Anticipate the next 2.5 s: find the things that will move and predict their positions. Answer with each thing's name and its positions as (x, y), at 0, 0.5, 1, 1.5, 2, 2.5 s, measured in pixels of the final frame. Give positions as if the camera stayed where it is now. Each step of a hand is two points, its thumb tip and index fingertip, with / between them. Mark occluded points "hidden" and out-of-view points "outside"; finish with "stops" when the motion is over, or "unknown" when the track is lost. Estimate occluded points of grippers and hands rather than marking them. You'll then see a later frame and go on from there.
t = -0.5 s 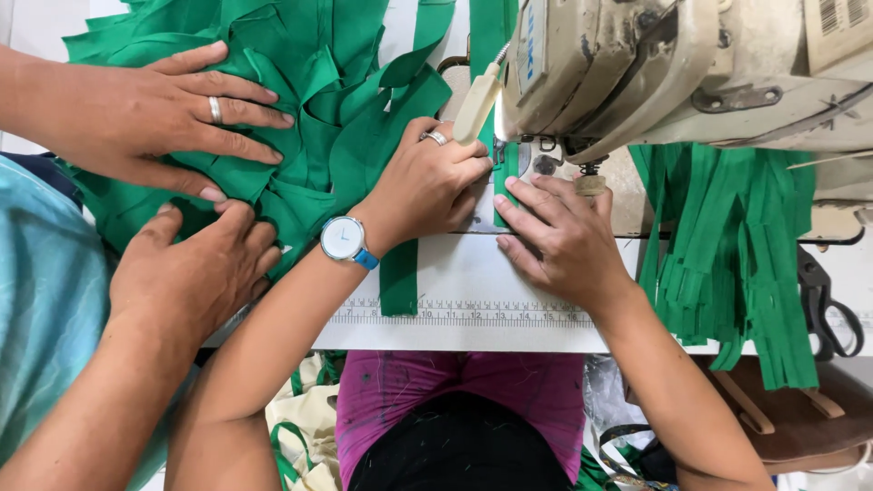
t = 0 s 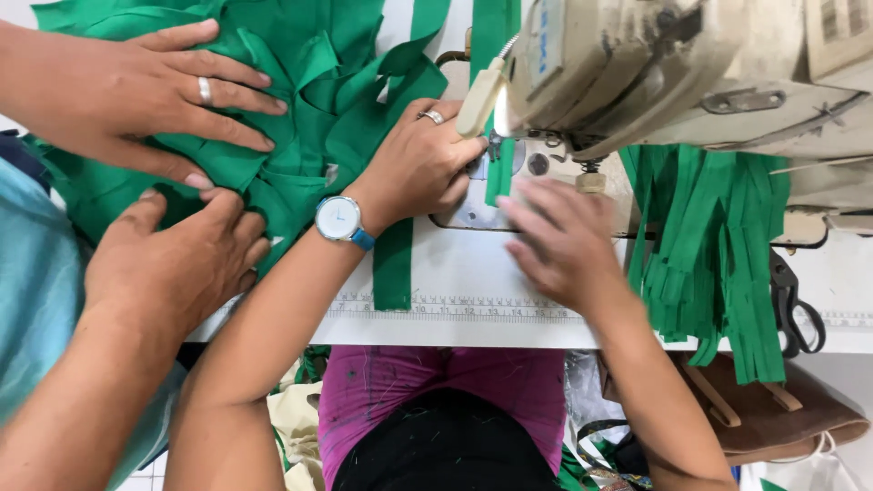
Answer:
long folded green fabric strip: (494, 57) (478, 61) (466, 60) (470, 58) (485, 62) (481, 51)
left hand: (465, 168)/(470, 155) (458, 168)/(457, 158) (446, 170)/(446, 172) (463, 152)/(469, 145) (456, 145)/(462, 136) (448, 149)/(459, 138)
right hand: (504, 240)/(500, 202) (852, 224)/(847, 235) (839, 226)/(821, 222) (618, 196)/(620, 177) outside outside

